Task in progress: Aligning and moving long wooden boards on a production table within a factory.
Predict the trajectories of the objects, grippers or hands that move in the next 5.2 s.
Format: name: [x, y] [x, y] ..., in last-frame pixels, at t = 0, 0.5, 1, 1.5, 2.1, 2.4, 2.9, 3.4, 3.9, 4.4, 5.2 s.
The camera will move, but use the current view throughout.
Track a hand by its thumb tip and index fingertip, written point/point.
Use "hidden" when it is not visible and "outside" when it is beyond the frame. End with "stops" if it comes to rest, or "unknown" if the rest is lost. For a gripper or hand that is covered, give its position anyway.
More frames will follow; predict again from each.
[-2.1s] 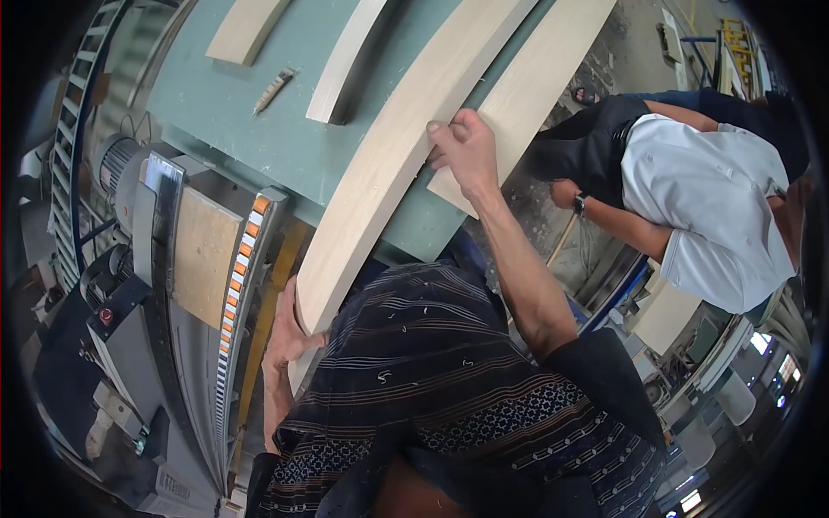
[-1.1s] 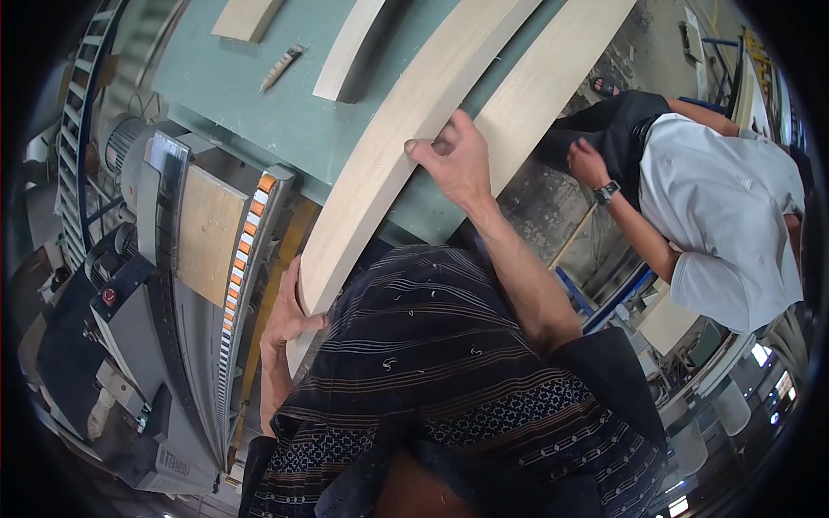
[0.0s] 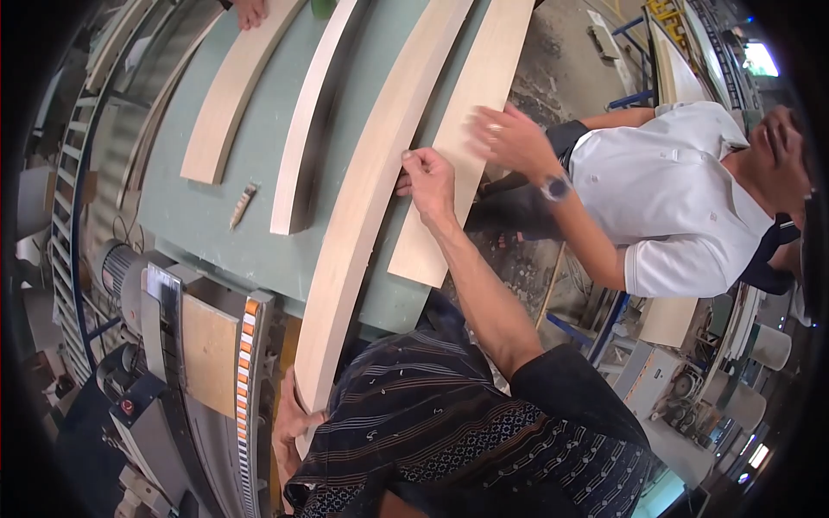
long pale curved wooden board: [370, 175] [371, 163] [368, 155] [368, 140] [376, 130] [358, 177] [357, 205] [364, 204] [370, 218] [371, 187] [371, 187]
left hand: [332, 418]/[300, 363] [331, 414]/[297, 364] [331, 393]/[285, 351] [332, 354]/[278, 321] [336, 346]/[277, 318] [306, 349]/[281, 334] [268, 412]/[274, 406] [269, 409]/[276, 400] [272, 405]/[277, 397] [280, 385]/[281, 380] [294, 300]/[294, 299]
right hand: [404, 152]/[401, 161] [390, 161]/[393, 163] [381, 182]/[412, 154] [376, 242]/[382, 214] [343, 328]/[346, 293] [382, 277]/[376, 272] [423, 228]/[418, 227] [429, 221]/[425, 217] [432, 215]/[427, 211] [429, 218]/[426, 215] [424, 234]/[419, 231]

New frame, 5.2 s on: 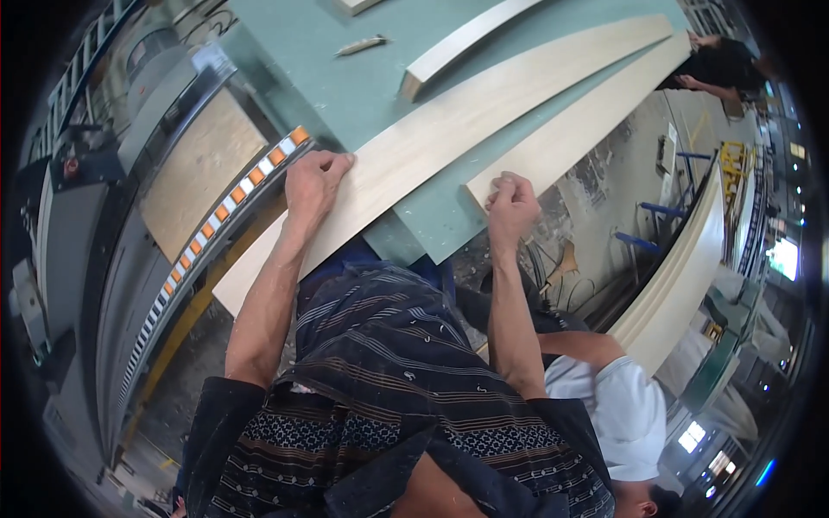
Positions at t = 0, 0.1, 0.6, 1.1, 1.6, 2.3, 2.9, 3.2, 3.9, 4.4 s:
left hand: [351, 158]/[342, 161] [362, 149]/[350, 153] [399, 138]/[381, 128] [443, 158]/[435, 108] [473, 133]/[464, 88] [514, 110]/[491, 66] [527, 91]/[481, 62] [520, 81]/[480, 61] [593, 96]/[569, 69] [521, 151]/[498, 142]
right hand: [507, 179]/[502, 175] [508, 179]/[503, 176] [503, 180]/[498, 178] [502, 180]/[498, 178] [493, 182]/[489, 180] [581, 228]/[576, 224] [616, 150]/[609, 150] [618, 102]/[611, 105] [616, 60]/[610, 40] [633, 57]/[631, 41]

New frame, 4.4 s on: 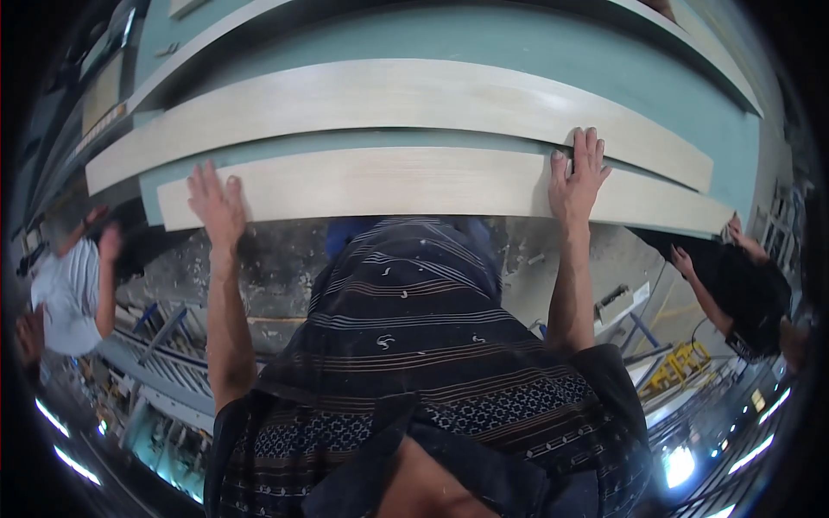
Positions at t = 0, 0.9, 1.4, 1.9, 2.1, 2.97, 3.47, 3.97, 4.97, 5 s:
left hand: [231, 179]/[208, 162] [267, 157]/[267, 151] [266, 154]/[262, 149] [265, 152]/[262, 152] [264, 152]/[262, 152] [267, 157]/[268, 154] [272, 160]/[272, 156] [276, 161]/[274, 157] [280, 155]/[281, 155] [280, 155]/[280, 155]
right hand: [558, 155]/[577, 131] [521, 171]/[557, 151] [626, 204]/[642, 214] [624, 213]/[617, 211] [604, 213]/[596, 213] [585, 151]/[615, 151] [511, 133]/[547, 109] [564, 122]/[588, 102] [454, 121]/[455, 76] [455, 123]/[455, 78]

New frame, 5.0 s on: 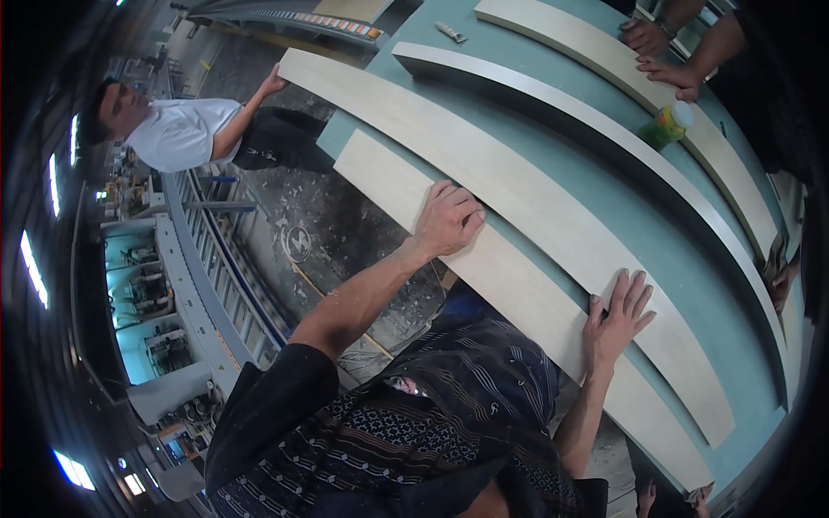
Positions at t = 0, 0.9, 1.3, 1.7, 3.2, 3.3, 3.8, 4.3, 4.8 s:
glossy pale curved wooden board: [657, 162] [657, 162] [684, 190] [672, 221] [625, 215] [627, 211] [658, 258] [676, 258] [706, 270]
left hand: [480, 214]/[479, 213] [476, 209]/[477, 205] [553, 119]/[562, 75] [529, 147]/[553, 112] [413, 83]/[392, 76] [415, 81]/[394, 78] [475, 106]/[466, 109] [509, 114]/[504, 110] [515, 114]/[510, 106]
right hand: [601, 298]/[627, 269] [631, 340]/[667, 323] [638, 338]/[671, 332] [640, 337]/[664, 333] [642, 353]/[664, 342] [643, 354]/[666, 343] [647, 355]/[671, 344] [644, 352]/[668, 342] [641, 346]/[667, 336]

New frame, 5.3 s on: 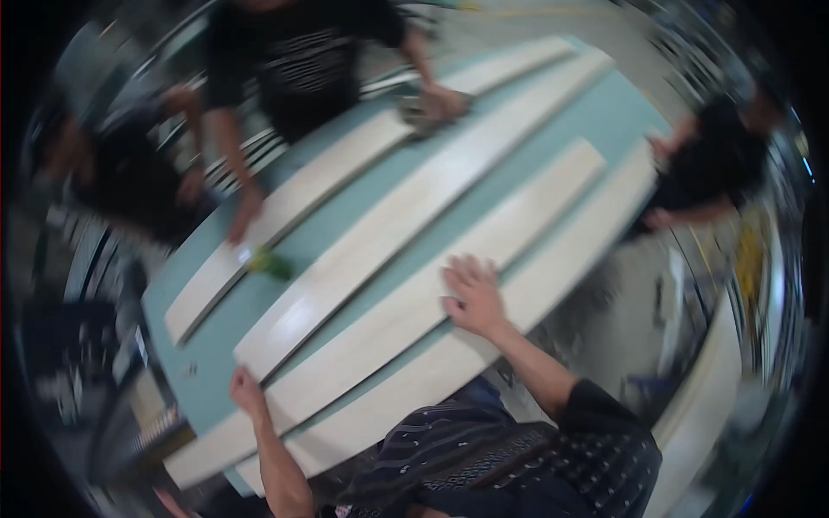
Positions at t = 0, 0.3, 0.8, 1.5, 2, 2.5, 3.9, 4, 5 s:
left hand: [243, 367]/[248, 372] [237, 362]/[245, 374] [244, 363]/[249, 371] [244, 363]/[251, 368] [247, 362]/[251, 367] [245, 363]/[251, 370] [252, 382]/[235, 377] [267, 409]/[241, 401] [275, 436]/[249, 429]
right hand: [451, 300]/[448, 270] [446, 301]/[445, 272] [452, 299]/[450, 272] [370, 230]/[373, 166] [308, 218]/[297, 130] [343, 204]/[328, 167] [423, 308]/[422, 272] [434, 313]/[433, 276] [461, 297]/[465, 259]

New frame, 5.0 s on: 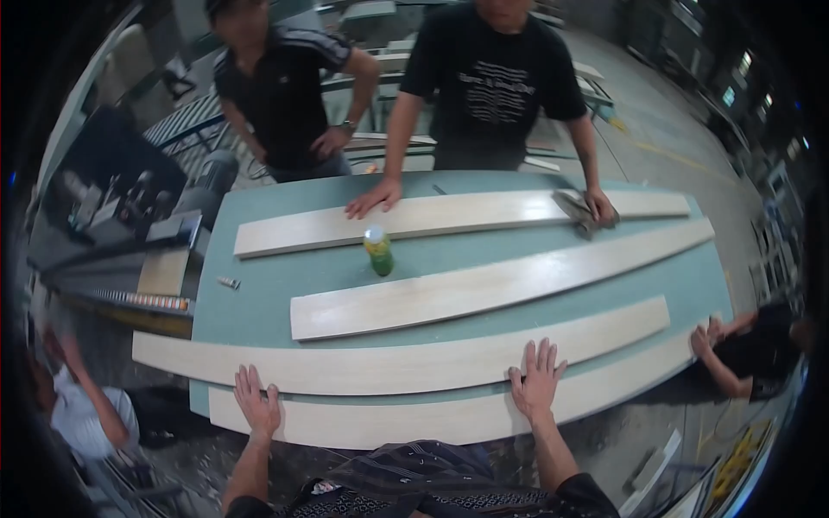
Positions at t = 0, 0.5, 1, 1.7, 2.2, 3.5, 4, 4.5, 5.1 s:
left hand: [271, 389]/[250, 368] [277, 388]/[253, 368] [278, 386]/[253, 366] [278, 385]/[253, 366] [276, 388]/[254, 367] [269, 387]/[251, 366] [275, 388]/[253, 366] [141, 278]/[102, 281] [248, 378]/[226, 371]

